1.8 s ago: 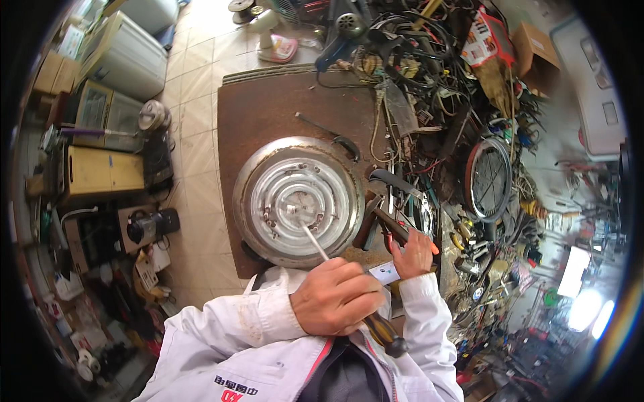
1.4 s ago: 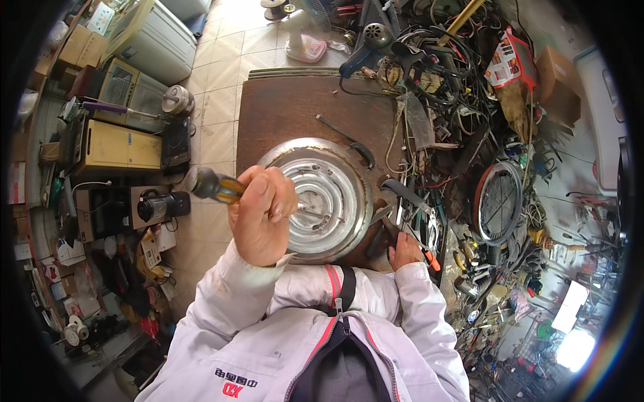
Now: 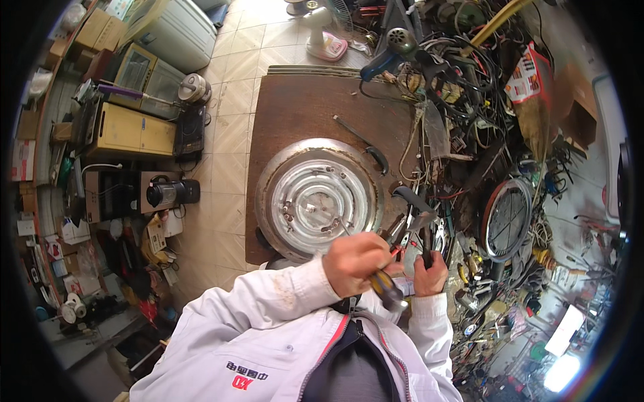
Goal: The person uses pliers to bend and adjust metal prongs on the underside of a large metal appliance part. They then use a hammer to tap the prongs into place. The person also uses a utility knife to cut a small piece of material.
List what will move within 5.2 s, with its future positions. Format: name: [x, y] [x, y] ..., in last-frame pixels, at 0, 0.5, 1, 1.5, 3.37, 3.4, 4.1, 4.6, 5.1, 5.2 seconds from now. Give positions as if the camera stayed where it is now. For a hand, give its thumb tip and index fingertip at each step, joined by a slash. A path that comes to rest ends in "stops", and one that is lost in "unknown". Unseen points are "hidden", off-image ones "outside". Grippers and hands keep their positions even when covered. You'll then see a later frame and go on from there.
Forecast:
long screwdriver with yellow and black handle: [370, 267] [392, 255] [395, 250] [391, 246] hidden hidden [392, 243] stops
hammer with dark handle: [426, 236] [481, 277] [479, 323] [488, 363] [470, 302] [471, 302] [484, 295] [499, 306] [491, 300] [492, 300]
left hand: [396, 268]/[385, 261] [421, 250]/[395, 253] [421, 241]/[398, 243] [416, 238]/[394, 240] unknown
right hand: [419, 256]/[425, 258] [461, 286]/[461, 283] [456, 335]/[456, 321] [501, 392]/[499, 354] [456, 312]/[454, 313] [456, 312]/[454, 313] [473, 315]/[474, 313] [486, 316]/[475, 316] [479, 311]/[469, 310] [479, 312]/[468, 311]

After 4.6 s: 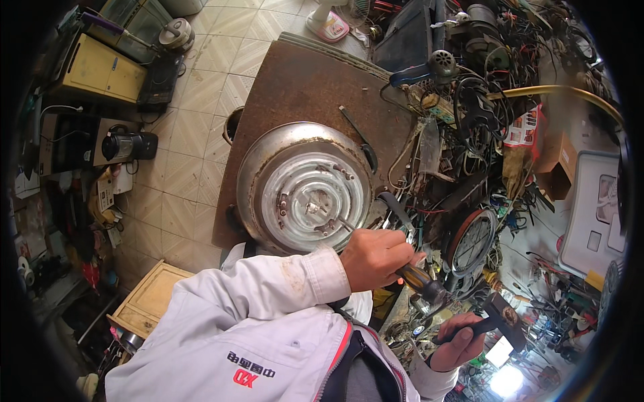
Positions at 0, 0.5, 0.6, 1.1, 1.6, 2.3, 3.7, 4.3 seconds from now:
long screwdriver with yellow and black handle: [394, 262] [393, 259] [393, 259] [393, 260] [386, 259] [387, 271] [341, 287] [341, 288]
hammer with dark handle: [489, 324] [482, 318] [482, 318] [476, 318] [453, 320] [487, 310] [383, 238] [383, 238]
left hand: [419, 259]/[395, 260] [417, 253]/[393, 256] [417, 252]/[392, 256] [414, 254]/[394, 255] [409, 254]/[391, 256] [414, 275]/[389, 272] [317, 152]/[314, 129] [317, 173]/[319, 131]
right hand: [473, 329]/[456, 326] [466, 325]/[450, 322] [465, 325]/[449, 322] [455, 327]/[446, 319] [428, 331]/[432, 323] [470, 314]/[459, 314] [339, 306]/[342, 305] [337, 307]/[341, 310]

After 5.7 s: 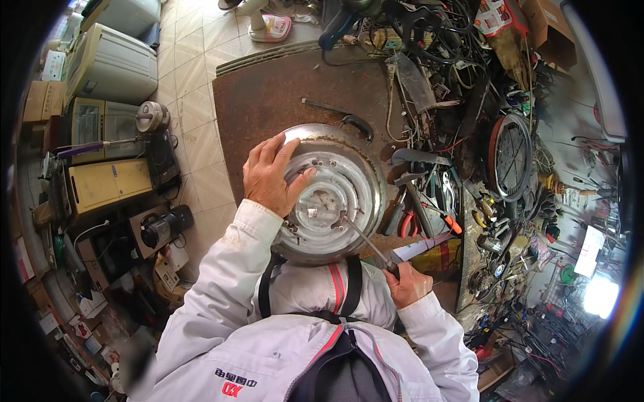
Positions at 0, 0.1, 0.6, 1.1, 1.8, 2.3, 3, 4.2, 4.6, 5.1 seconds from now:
long screwdriver with yellow and black handle: [385, 260] [385, 260] [388, 267] [385, 263] [398, 251] [394, 250] [388, 257] stops
right hand: [382, 273]/[400, 276] [381, 272]/[399, 276] [385, 280]/[402, 282] [382, 273]/[398, 278] [400, 267]/[418, 269] [395, 263]/[413, 263] [385, 270]/[401, 272] [381, 277]/[399, 279] [383, 271]/[400, 273] [385, 267]/[400, 267]

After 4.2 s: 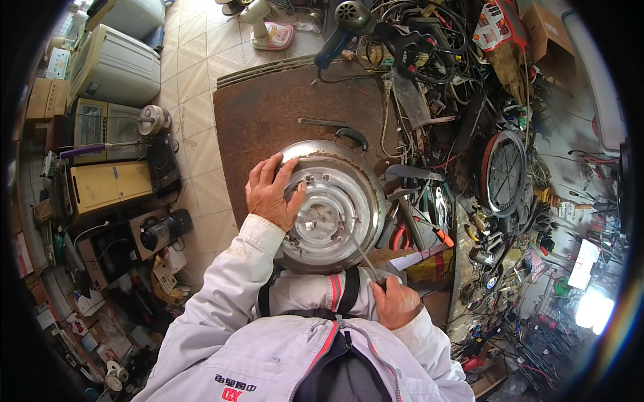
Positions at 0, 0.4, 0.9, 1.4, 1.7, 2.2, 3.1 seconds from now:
right hand: [370, 289]/[388, 291] [372, 282]/[389, 285] [375, 279]/[390, 279] [375, 275]/[388, 275] [362, 284]/[376, 287] [356, 298]/[368, 293] [358, 295]/[372, 295]

